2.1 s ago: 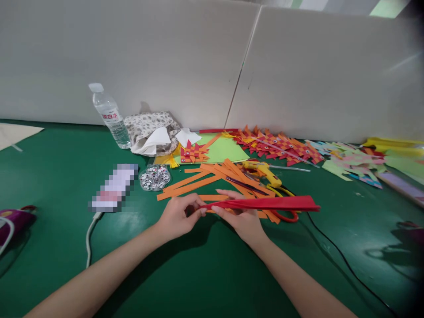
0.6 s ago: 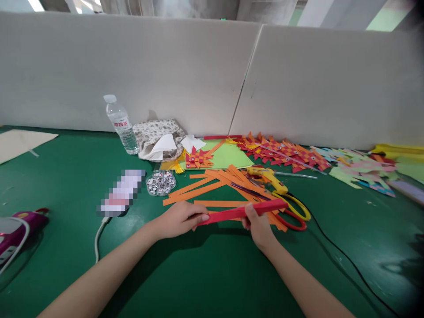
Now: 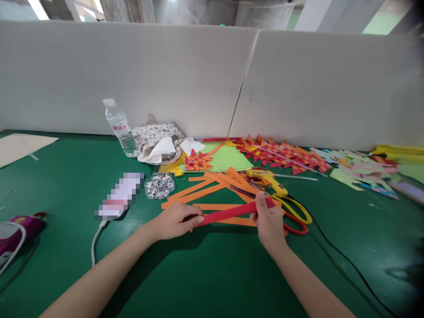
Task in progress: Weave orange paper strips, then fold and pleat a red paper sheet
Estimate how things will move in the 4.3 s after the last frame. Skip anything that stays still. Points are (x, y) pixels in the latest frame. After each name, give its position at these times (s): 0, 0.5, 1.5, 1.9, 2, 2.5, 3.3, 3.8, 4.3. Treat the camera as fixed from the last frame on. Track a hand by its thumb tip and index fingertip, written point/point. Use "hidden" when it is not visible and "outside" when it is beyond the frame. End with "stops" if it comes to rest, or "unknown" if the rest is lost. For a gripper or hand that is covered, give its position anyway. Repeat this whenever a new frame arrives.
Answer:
red paper sheet: (229, 213) (219, 214) (214, 220) (213, 217) (212, 217) (213, 221) (213, 219) (212, 216) (213, 212)
left hand: (204, 218)/(198, 227) (211, 222)/(204, 219) (204, 219)/(210, 219) (202, 214)/(205, 214) (202, 215)/(205, 214) (204, 215)/(203, 216) (193, 205)/(200, 199) (193, 201)/(199, 186) (191, 206)/(201, 205)
right hand: (257, 193)/(253, 218) (242, 203)/(244, 191) (222, 219)/(222, 220) (224, 213)/(222, 214) (226, 212)/(223, 214) (218, 218)/(225, 219) (232, 214)/(220, 217) (234, 213)/(222, 213) (236, 211)/(222, 211)

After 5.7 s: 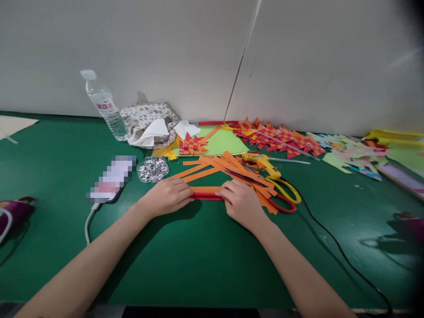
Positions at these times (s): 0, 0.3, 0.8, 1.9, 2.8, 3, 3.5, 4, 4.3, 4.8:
left hand: (193, 199)/(191, 196) (194, 199)/(196, 193) (195, 197)/(198, 191) (193, 193)/(198, 192) (200, 197)/(200, 188) (197, 193)/(197, 191) (198, 192)/(196, 186) (194, 189)/(192, 191) (195, 194)/(191, 193) (198, 196)/(193, 194)
right hand: (226, 194)/(218, 198) (226, 193)/(218, 196) (217, 199)/(216, 193) (214, 198)/(217, 193) (220, 193)/(221, 197) (219, 194)/(221, 197) (222, 192)/(222, 196) (222, 192)/(222, 194) (218, 195)/(220, 197) (217, 197)/(218, 198)

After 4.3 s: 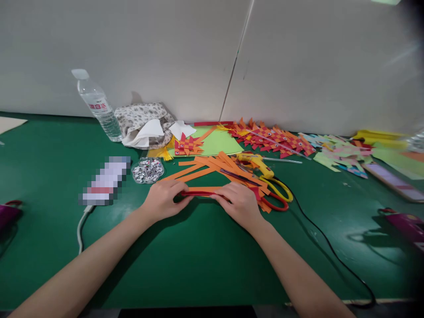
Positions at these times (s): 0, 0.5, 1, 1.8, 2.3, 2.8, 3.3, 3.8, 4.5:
red paper sheet: (202, 193) (202, 195) (201, 196) (204, 200) (202, 196) (206, 200) (203, 198) (199, 195) (188, 201)
left hand: (190, 194)/(187, 193) (193, 196)/(189, 194) (195, 197)/(192, 196) (196, 198)/(194, 202) (197, 196)/(192, 197) (190, 202)/(195, 204) (198, 199)/(191, 201) (189, 194)/(189, 198) (189, 200)/(194, 203)
right hand: (213, 194)/(215, 196) (211, 197)/(213, 197) (210, 198)/(211, 199) (206, 201)/(207, 197) (212, 195)/(210, 185) (208, 200)/(204, 191) (212, 198)/(207, 189) (210, 197)/(209, 180) (208, 201)/(202, 188)

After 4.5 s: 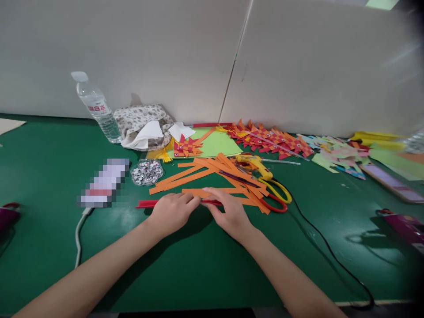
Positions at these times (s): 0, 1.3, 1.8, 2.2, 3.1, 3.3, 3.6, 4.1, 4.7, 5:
red paper sheet: (187, 203) (178, 205) (183, 201) (181, 204) (194, 196) (195, 195) (195, 196) (197, 193) (197, 204) (198, 204)
left hand: (188, 202)/(193, 205) (193, 204)/(194, 207) (199, 202)/(193, 202) (194, 203)/(192, 207) (193, 196)/(188, 192) (191, 194)/(188, 192) (186, 192)/(185, 195) (188, 195)/(181, 195) (186, 204)/(189, 203) (192, 203)/(193, 203)
right hand: (206, 203)/(201, 190) (203, 208)/(200, 196) (208, 202)/(202, 190) (207, 205)/(203, 191) (210, 201)/(209, 182) (219, 197)/(209, 183) (216, 198)/(210, 182) (222, 192)/(215, 177) (207, 204)/(194, 195) (210, 206)/(195, 198)

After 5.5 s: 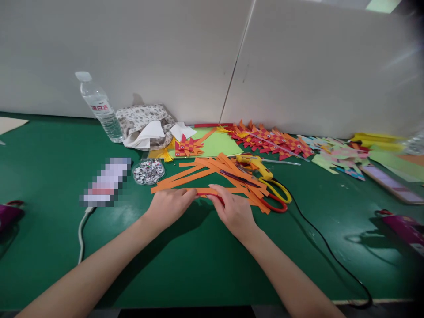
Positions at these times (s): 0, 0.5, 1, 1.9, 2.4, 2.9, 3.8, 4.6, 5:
red paper sheet: (200, 195) (201, 197) (206, 176) (212, 187) (213, 184) (212, 189) (206, 186) (207, 184) (204, 188)
left hand: (192, 195)/(187, 196) (195, 196)/(186, 201) (196, 193)/(190, 198) (206, 205)/(196, 211) (208, 212)/(192, 209) (208, 213)/(194, 207) (194, 185)/(194, 191) (190, 179)/(187, 187) (192, 186)/(188, 181)
right hand: (209, 196)/(210, 184) (210, 195)/(219, 184) (223, 187)/(243, 165) (222, 187)/(236, 180) (213, 192)/(223, 188) (211, 193)/(225, 192) (215, 190)/(229, 191) (221, 189)/(230, 185) (225, 184)/(237, 183)

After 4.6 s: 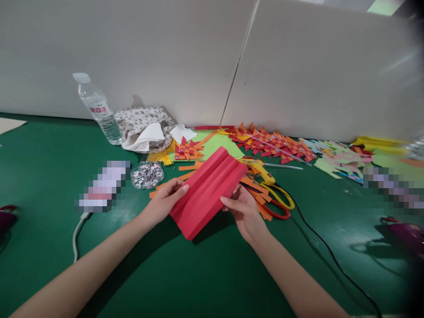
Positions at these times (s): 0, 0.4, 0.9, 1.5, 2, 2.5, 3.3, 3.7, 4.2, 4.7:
red paper sheet: (208, 191) (204, 195) (208, 195) (197, 203) (200, 187) (195, 181) (187, 186) (186, 184) (178, 178) (187, 164)
dark slim craft knife: (250, 186) (250, 186) (250, 186) (250, 186) (250, 186) (250, 186) (237, 183) (246, 175) (254, 176) (259, 179)
left hand: (190, 185)/(186, 193) (192, 193)/(188, 187) (189, 196)/(190, 192) (202, 219)/(203, 203) (192, 196)/(192, 182) (170, 178)/(164, 164) (201, 218)/(198, 202) (200, 229)/(206, 207) (180, 202)/(181, 195) (173, 180)/(176, 174)
right hand: (222, 197)/(232, 192) (226, 192)/(239, 190) (234, 186)/(245, 189) (210, 204)/(217, 201) (224, 190)/(229, 185) (227, 190)/(232, 187) (243, 187)/(237, 178) (250, 182)/(246, 170) (251, 180)/(250, 170) (248, 180)/(253, 176)

